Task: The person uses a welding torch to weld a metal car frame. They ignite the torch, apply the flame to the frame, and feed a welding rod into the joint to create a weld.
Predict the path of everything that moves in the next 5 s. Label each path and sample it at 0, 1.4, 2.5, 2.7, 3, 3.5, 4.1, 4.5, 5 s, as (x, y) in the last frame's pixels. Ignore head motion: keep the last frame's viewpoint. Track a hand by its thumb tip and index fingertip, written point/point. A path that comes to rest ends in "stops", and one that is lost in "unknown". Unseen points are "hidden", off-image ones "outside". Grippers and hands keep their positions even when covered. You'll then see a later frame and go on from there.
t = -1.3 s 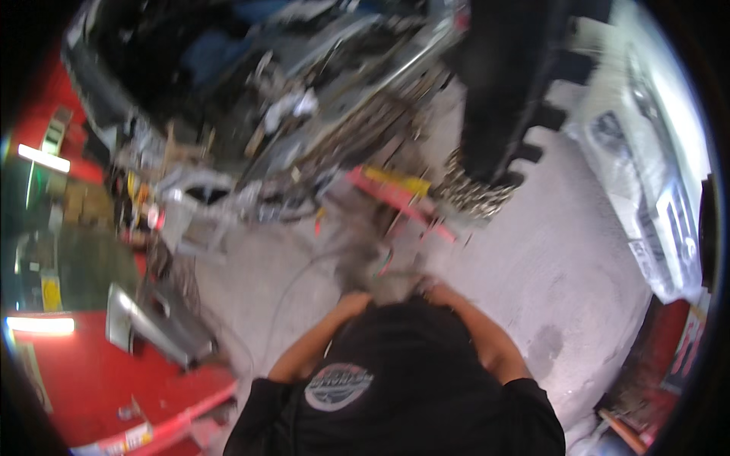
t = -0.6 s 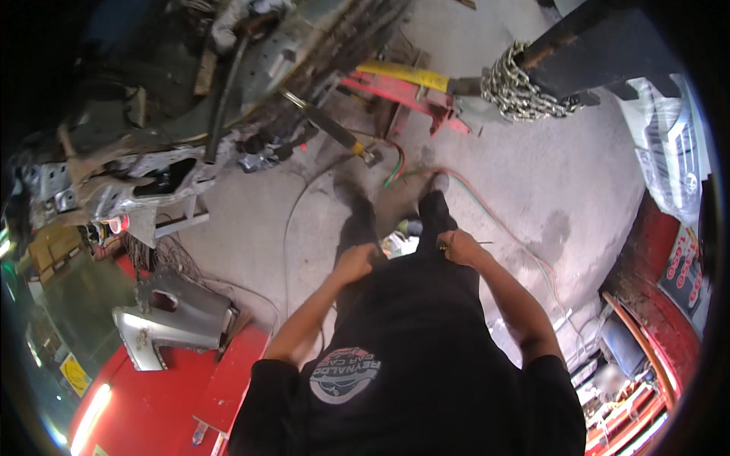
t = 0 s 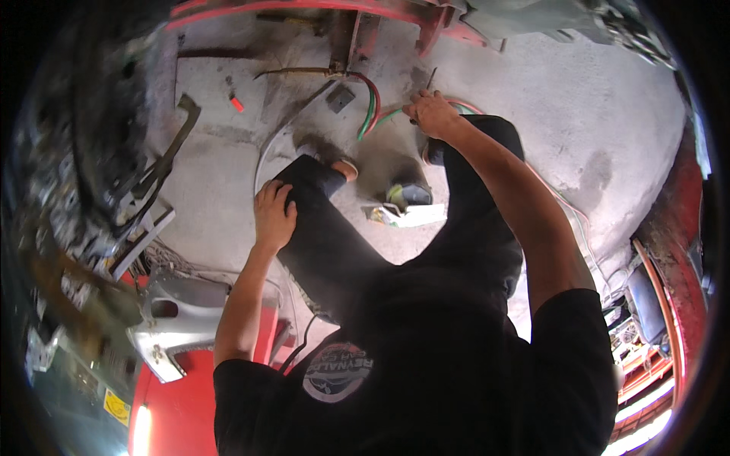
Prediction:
brass welding torch: (310, 71) (310, 71) (310, 71) (310, 71) (310, 71) (310, 71) (317, 68) (314, 69) (348, 89)
red lighter: (236, 103) (236, 103) (236, 103) (236, 103) (236, 103) (236, 103) (239, 103) (249, 107) (263, 113)
thin dark pointed tool: (430, 82) (405, 68) hidden hidden hidden (326, 104) hidden hidden hidden
white printed container: (406, 214) (402, 172) hidden hidden (389, 167) stops
left hand: (292, 203)/(289, 186) (398, 168)/(388, 158) (461, 210)/(459, 199) (453, 227)/(453, 218) (446, 219)/(447, 210) (270, 151)/(261, 138) (256, 109)/(238, 99) (255, 104)/(249, 99) (267, 117)/(264, 117)
right hand: (412, 121)/(408, 112) (389, 97)/(386, 94) (407, 97)/(403, 87) (402, 104)/(401, 92) (374, 97)/(368, 85) (346, 118)/(335, 118) (347, 79)/(341, 63) (348, 81)/(345, 64) (364, 115)/(366, 86)

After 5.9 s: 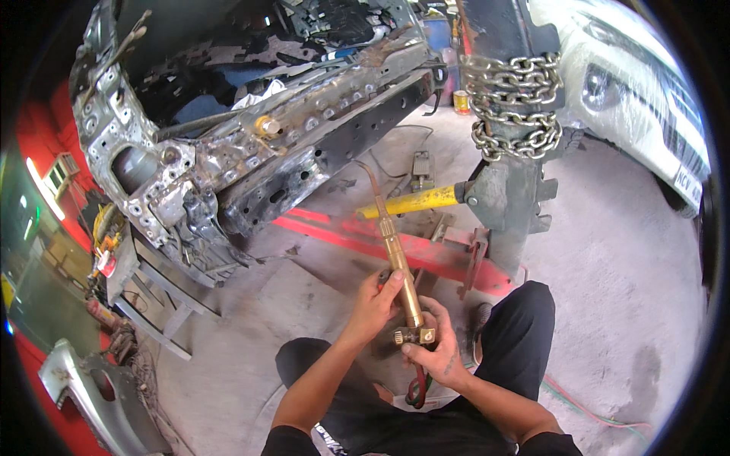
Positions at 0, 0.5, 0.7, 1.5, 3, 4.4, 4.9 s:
brass welding torch: (400, 269) (402, 223) (423, 223) (436, 230) (426, 193) (406, 257) (402, 261)
red lighter: (384, 277) (380, 241) (405, 283) (423, 291) (394, 269) (332, 236) (327, 234)
left hand: (397, 269)/(406, 282) (400, 236)/(404, 235) (422, 269)/(420, 266) (437, 284)/(437, 288) (407, 266)/(411, 267) (325, 228)/(332, 224) (319, 227)/(329, 229)
right hand: (405, 348)/(419, 299) (427, 301)/(426, 243) (439, 293)/(442, 244) (443, 295)/(454, 256) (429, 258)/(441, 215) (451, 307)/(440, 277) (445, 309)/(433, 281)

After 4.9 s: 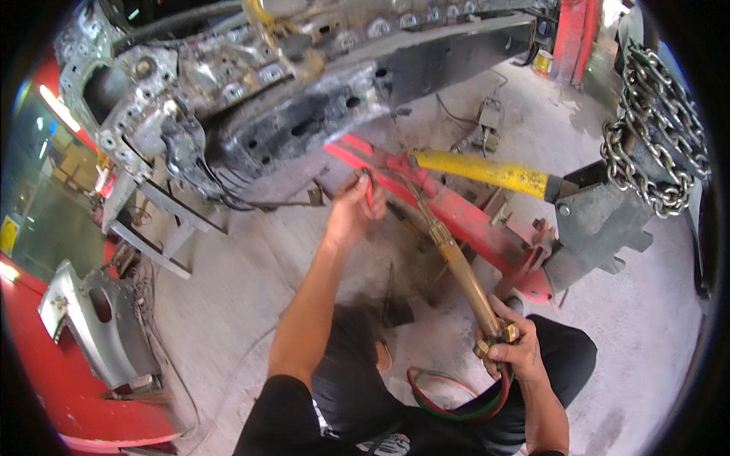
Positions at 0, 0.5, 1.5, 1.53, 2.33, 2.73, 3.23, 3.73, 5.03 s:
brass welding torch: (462, 271) (456, 272) (477, 253) (465, 241) (482, 244) (507, 246) (528, 259) (529, 254) (541, 256)
red lighter: (368, 194) hidden hidden hidden (406, 317) stops
thin welding rod: hidden hidden hidden hidden hidden (380, 224) (416, 233) (445, 213) (455, 233)
left hand: (358, 175)/(371, 181) (359, 175)/(379, 185) (401, 287)/(394, 284) (400, 290)/(393, 286) (367, 279)/(365, 276) (372, 244)/(371, 239) (375, 257)/(380, 255) (379, 247)/(385, 245) (396, 256)/(401, 255)
right hand: (491, 353)/(486, 299) (486, 357)/(485, 307) (489, 317)/(495, 272) (491, 317)/(495, 276) (503, 316)/(493, 295) (519, 308)/(515, 271) (532, 305)/(527, 270) (534, 305)/(530, 269) (532, 341)/(537, 300)

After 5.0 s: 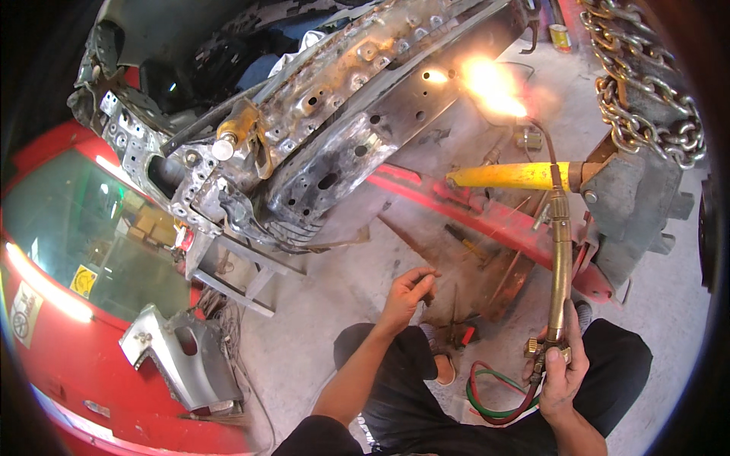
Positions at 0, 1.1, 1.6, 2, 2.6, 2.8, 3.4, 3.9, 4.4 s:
brass welding torch: (561, 253) (380, 239) (360, 217) (350, 218) (331, 226) (328, 226) (324, 229) (366, 222) (390, 229)
thin welding rod: (485, 245) (317, 233) (300, 229) (296, 237) (334, 286) (339, 271) (350, 227) hidden hidden
left hand: (430, 276)/(437, 275) (330, 313)/(330, 302) (315, 298)/(313, 289) (311, 300)/(308, 290) (340, 316)/(340, 309) (345, 326)/(346, 315) (351, 322)/(351, 309) (348, 312)/(348, 305) (352, 314)/(352, 307)
right hand: (554, 348)/(566, 302) (413, 324)/(405, 272) (399, 299)/(385, 250) (386, 299)/(373, 250) (389, 299)/(374, 250) (390, 299)/(374, 249) (389, 301)/(373, 248) (391, 317)/(387, 264) (405, 323)/(409, 269)

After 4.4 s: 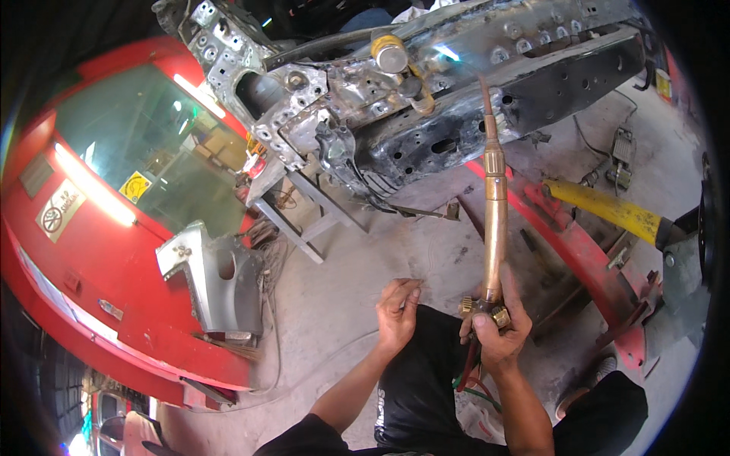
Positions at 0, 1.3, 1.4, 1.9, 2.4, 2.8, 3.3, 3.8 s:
brass welding torch: (495, 217) (463, 189) (439, 192) (430, 192) (420, 187) stops
thin welding rod: hidden (411, 238) (412, 240) (407, 243) (399, 254) hidden hidden hidden
left hand: (418, 289)/(420, 282) (404, 288)/(405, 280) (405, 288)/(405, 281) (400, 292)/(400, 286) (393, 298)/(394, 289) stops
right hand: (477, 319)/(500, 264) (461, 289)/(476, 225) (459, 290)/(473, 228) (456, 288)/(471, 226) (455, 287)/(468, 227) (455, 286)/(468, 226) (455, 287)/(469, 226) (468, 284)/(471, 227)

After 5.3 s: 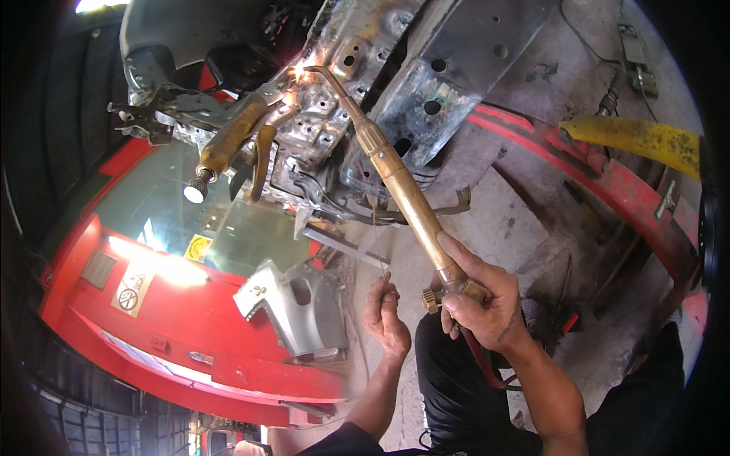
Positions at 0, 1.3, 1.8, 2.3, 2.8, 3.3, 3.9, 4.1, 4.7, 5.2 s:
thin welding rod: (386, 222) (322, 167) (317, 157) stops
left hand: (389, 292)/(389, 276) (337, 241)/(338, 237) (331, 238)/(330, 231) stops

